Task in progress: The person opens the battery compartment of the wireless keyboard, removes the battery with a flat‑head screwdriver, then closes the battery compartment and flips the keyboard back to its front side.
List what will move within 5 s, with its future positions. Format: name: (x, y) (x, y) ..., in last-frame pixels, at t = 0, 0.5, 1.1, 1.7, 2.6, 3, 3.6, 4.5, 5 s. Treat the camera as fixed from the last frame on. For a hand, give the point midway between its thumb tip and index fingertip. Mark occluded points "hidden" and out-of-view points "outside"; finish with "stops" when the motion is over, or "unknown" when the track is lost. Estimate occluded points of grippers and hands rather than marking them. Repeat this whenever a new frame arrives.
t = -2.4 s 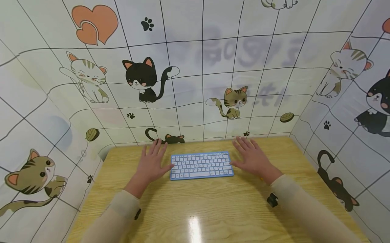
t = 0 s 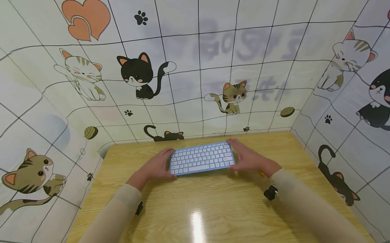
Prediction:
blue wireless keyboard with white keys: (202, 159) (202, 155) (202, 153) (203, 150) (206, 148) (205, 149) (205, 149) (199, 144) (193, 139)
left hand: (179, 163) (179, 164) (178, 163) (182, 165) (191, 162) (202, 154) (210, 147) (201, 138) (191, 133)
right hand: (230, 154) (228, 148) (227, 144) (224, 136) (224, 134) (220, 137) (216, 138) (204, 153) (206, 158)

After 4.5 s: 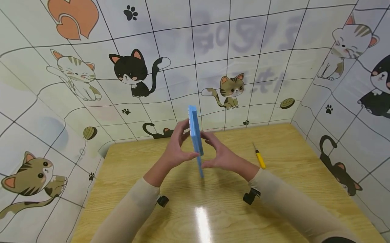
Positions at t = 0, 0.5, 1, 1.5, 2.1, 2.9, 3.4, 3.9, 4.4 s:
blue wireless keyboard with white keys: (197, 140) (190, 136) (192, 136) (193, 139) (191, 141) (197, 151) (200, 156) (201, 160) (200, 163)
left hand: (198, 134) (188, 130) (189, 129) (180, 119) (173, 121) (170, 147) (174, 158) (177, 162) (177, 164)
right hand: (203, 148) (205, 154) (205, 158) (207, 161) (212, 159) (223, 153) (226, 154) (226, 158) (223, 159)

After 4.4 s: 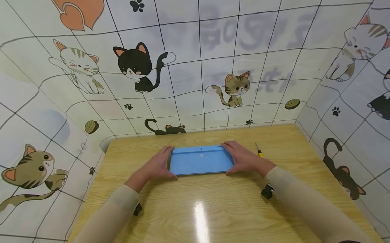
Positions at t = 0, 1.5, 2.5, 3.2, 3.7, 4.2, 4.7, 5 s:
left hand: (178, 162) (179, 163) (204, 155) stops
right hand: (225, 158) (225, 159) (224, 157) (225, 150) (221, 149) stops

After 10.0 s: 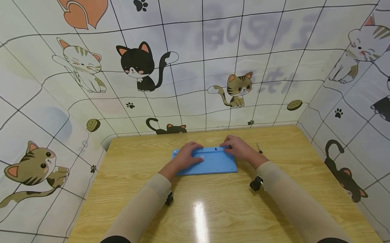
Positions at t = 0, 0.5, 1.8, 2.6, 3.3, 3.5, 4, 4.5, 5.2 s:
small blue battery cover: (222, 148) (222, 148) (216, 140) (215, 140) (210, 141) stops
right hand: (224, 149) (225, 149) (218, 140) (217, 141) (212, 142) (212, 142) (211, 142) (214, 140) (237, 144)

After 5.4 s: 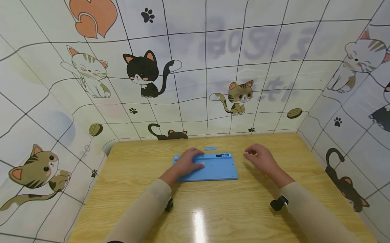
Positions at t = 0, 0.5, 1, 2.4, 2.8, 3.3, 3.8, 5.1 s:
yellow-handled screwdriver: (260, 156) (260, 156) (263, 164) (253, 155) (241, 151) (237, 150) (236, 150) hidden
right hand: (247, 154) (261, 158) (264, 161) (253, 157) (241, 154) (238, 155) (236, 154) (230, 150)

